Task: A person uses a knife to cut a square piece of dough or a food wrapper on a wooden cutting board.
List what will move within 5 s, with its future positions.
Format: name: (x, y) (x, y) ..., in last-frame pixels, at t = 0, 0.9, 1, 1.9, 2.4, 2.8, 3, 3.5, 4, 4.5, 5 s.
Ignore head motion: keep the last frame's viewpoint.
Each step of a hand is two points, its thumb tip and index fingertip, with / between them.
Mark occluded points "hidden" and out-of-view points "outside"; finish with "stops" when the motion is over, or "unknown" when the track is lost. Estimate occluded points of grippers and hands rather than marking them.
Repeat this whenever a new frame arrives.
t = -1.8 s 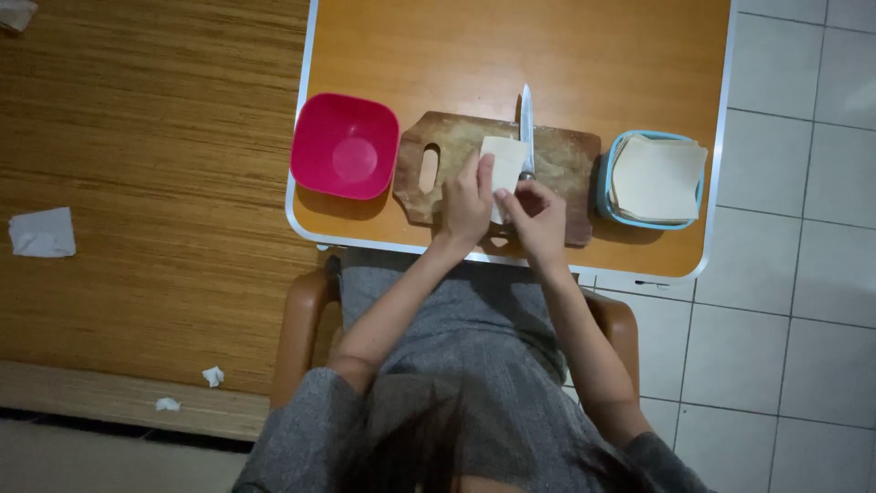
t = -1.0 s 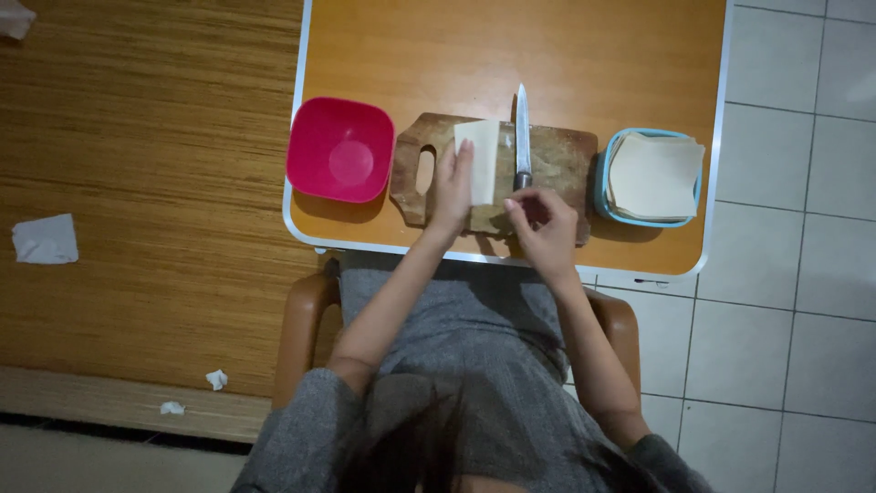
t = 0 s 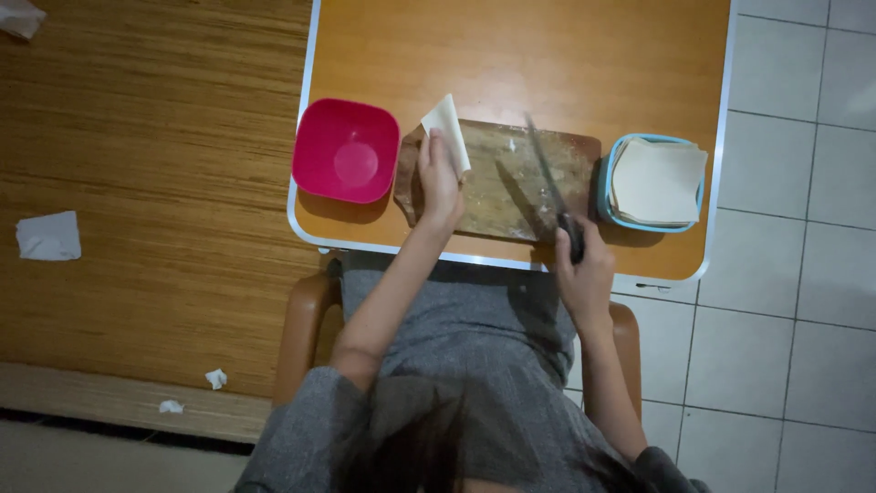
folded pale dough wrapper: (446, 136) (442, 131) (445, 133) (467, 154) (469, 161) (476, 169) (466, 163) (462, 159) stops
black-handled kitchen knife: (554, 193) (526, 218) (527, 216) (503, 190) stops
left hand: (431, 131)/(439, 119) (422, 131)/(430, 121) (427, 137)/(437, 125) (451, 150)/(459, 143) (453, 162)/(457, 156) (460, 164)/(470, 160) (450, 157)/(459, 152) stops
right hand: (561, 231)/(572, 220) (544, 251)/(555, 233) (542, 248)/(555, 232) (522, 234)/(538, 218) stops

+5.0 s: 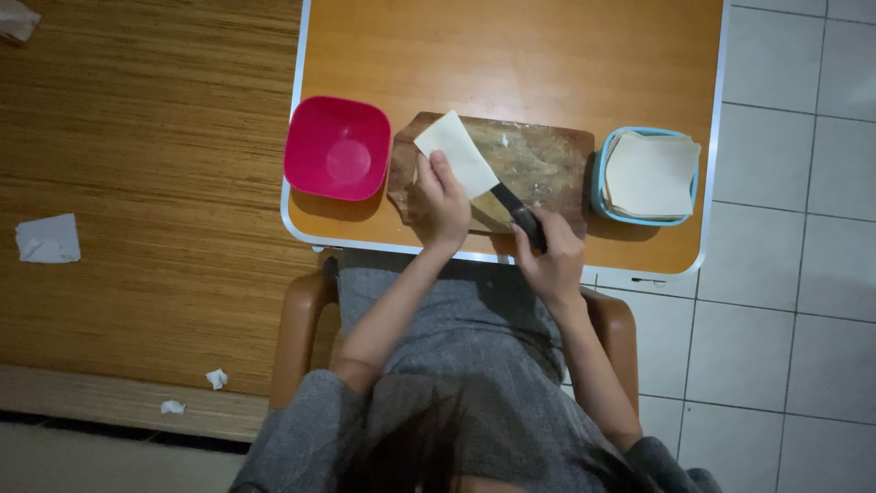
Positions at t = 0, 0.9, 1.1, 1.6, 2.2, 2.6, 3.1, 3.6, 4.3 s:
folded pale dough wrapper: (456, 156) (470, 167) (455, 158) (459, 159) stops

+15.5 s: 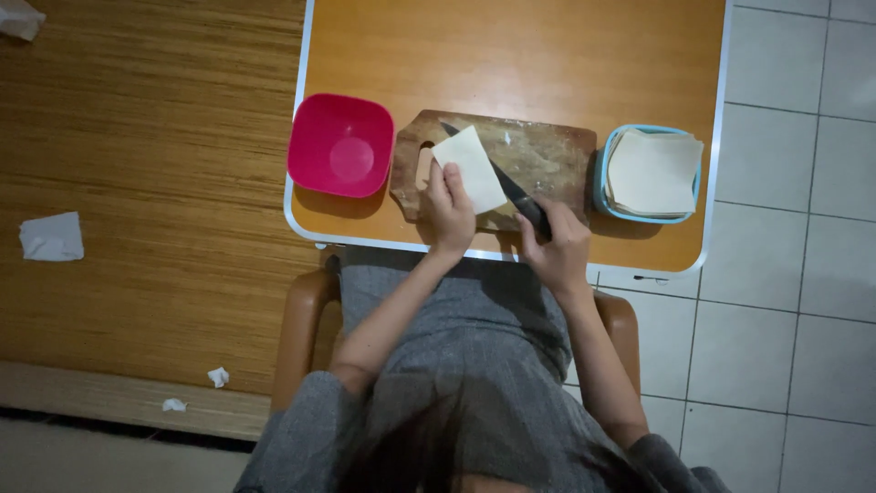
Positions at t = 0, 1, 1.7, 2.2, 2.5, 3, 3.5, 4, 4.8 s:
folded pale dough wrapper: (469, 170) (467, 171) (470, 168) (474, 169) (479, 173) (478, 175) (477, 173) (474, 173) (484, 182)
left hand: (453, 167)/(458, 156) (451, 166)/(459, 159) (451, 164)/(463, 164) (455, 163)/(469, 156) (461, 165)/(474, 158) (463, 166)/(476, 165) (460, 166)/(473, 162) (457, 166)/(471, 162) (469, 172)/(482, 172)

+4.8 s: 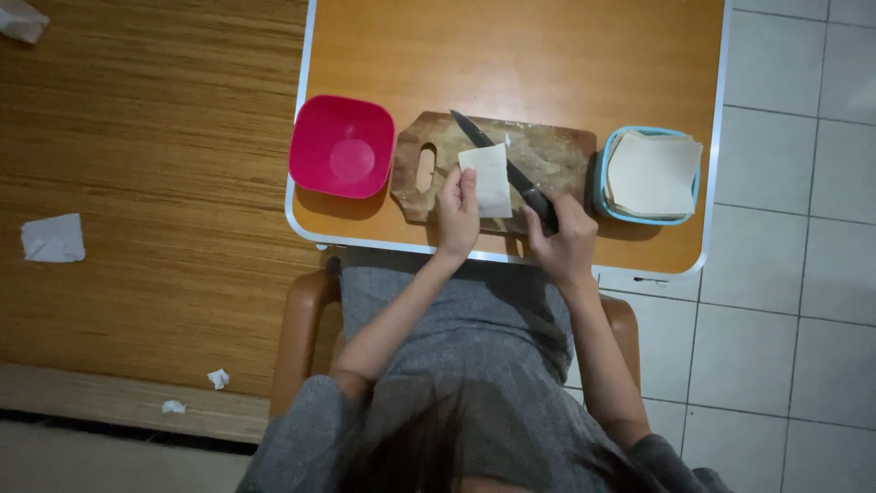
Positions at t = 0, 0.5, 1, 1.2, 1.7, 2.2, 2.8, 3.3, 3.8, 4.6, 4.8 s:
folded pale dough wrapper: (485, 182) (478, 182) (477, 182) (461, 170) (468, 176) (469, 176) (467, 176) (466, 180) stops
left hand: (470, 172)/(482, 172) (464, 170)/(477, 171) (464, 172)/(475, 173) (446, 161)/(458, 155) (479, 170)/(458, 129) (472, 161)/(474, 142) (471, 155)/(468, 142) (478, 180)/(473, 150) (468, 172)/(472, 147) (482, 177)/(467, 151) (484, 180)/(465, 155)
right hand: (528, 207)/(542, 191) (527, 209)/(541, 191) (531, 210)/(544, 193) (536, 211)/(552, 198) (533, 199)/(548, 191) (534, 197)/(549, 188) (521, 213)/(529, 199) (481, 225)/(485, 200) (475, 215)/(475, 196) (466, 230)/(477, 201) (470, 231)/(474, 206)

